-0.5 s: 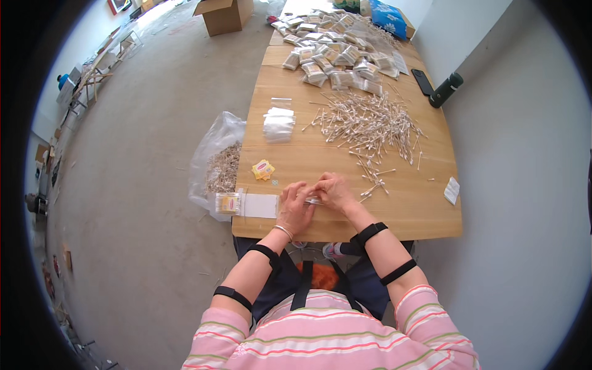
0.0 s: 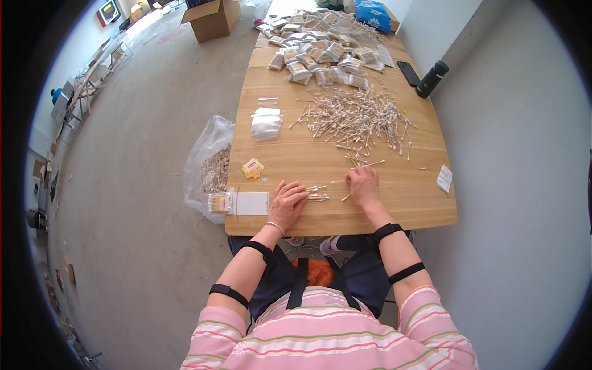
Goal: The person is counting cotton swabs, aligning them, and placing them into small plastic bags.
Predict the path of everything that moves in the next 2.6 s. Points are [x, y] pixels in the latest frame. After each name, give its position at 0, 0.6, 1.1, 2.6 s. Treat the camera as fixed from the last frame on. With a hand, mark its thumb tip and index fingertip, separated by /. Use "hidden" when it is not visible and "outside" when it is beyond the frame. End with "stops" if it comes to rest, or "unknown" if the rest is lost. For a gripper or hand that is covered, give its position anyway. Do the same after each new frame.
small bunch of cotton swabs: [314, 194] [296, 202] [294, 199] [305, 195]
left hand: [306, 200]/[307, 194] [286, 209]/[288, 188] [283, 204]/[286, 182] [282, 193]/[279, 194]
right hand: [349, 182]/[346, 179] [294, 226]/[305, 193] [297, 217]/[305, 186] unknown

